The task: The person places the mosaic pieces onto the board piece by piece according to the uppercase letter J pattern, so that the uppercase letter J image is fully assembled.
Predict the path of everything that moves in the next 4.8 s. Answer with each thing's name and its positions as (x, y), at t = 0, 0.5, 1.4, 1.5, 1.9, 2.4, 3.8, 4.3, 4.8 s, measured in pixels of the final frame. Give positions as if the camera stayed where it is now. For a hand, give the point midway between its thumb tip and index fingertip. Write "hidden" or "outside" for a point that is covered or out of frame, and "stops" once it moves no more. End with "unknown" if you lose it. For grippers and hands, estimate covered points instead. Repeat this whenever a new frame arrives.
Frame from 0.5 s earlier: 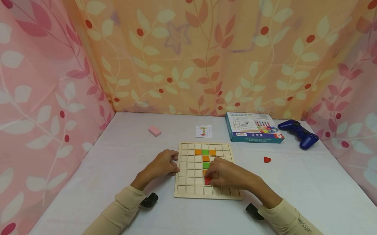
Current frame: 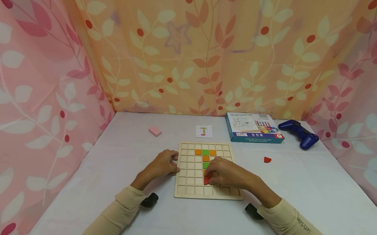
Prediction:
red quarter-circle mosaic piece: (267, 160) (267, 160) (267, 160) (267, 160) (267, 161) (267, 162) (214, 169) (200, 178) (199, 180)
right hand: (206, 181) (218, 173) (259, 164) (262, 163) (266, 164) (267, 165) (212, 173) (199, 182) (197, 184)

